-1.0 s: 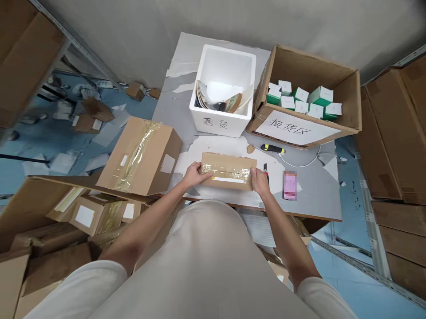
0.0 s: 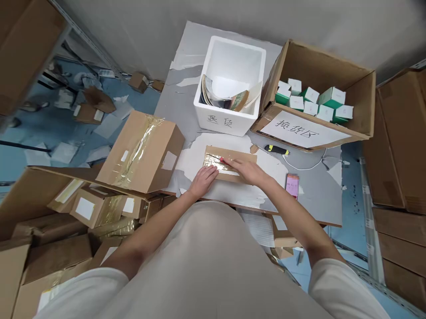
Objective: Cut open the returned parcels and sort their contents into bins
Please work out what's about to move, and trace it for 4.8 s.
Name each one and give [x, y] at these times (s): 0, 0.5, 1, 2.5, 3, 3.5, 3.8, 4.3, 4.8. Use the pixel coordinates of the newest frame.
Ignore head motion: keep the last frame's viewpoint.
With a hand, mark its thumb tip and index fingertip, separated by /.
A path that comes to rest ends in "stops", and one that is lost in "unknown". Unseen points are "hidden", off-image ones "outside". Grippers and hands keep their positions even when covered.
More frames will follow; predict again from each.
small flat taped cardboard parcel: [230, 165] [230, 164] [230, 166] [237, 171] [238, 172] [237, 171] [237, 171] [235, 163] [225, 165]
red and black utility knife: [230, 165] [226, 165] [273, 180] [269, 191] [266, 195] [262, 199] [262, 204] [268, 197] [244, 171]
left hand: [215, 179]/[220, 172] [214, 178]/[220, 173] [213, 179]/[219, 173] [225, 185]/[228, 154] [226, 185]/[228, 155] [226, 185]/[228, 155] [226, 185]/[228, 155] [228, 180]/[221, 151] [205, 173]/[210, 164]
right hand: [239, 170]/[226, 159] [236, 168]/[218, 163] [287, 187]/[267, 178] [274, 200]/[270, 189] [271, 203]/[267, 192] [266, 211]/[265, 199] [266, 218]/[264, 205] [268, 201]/[272, 192] [246, 172]/[248, 170]

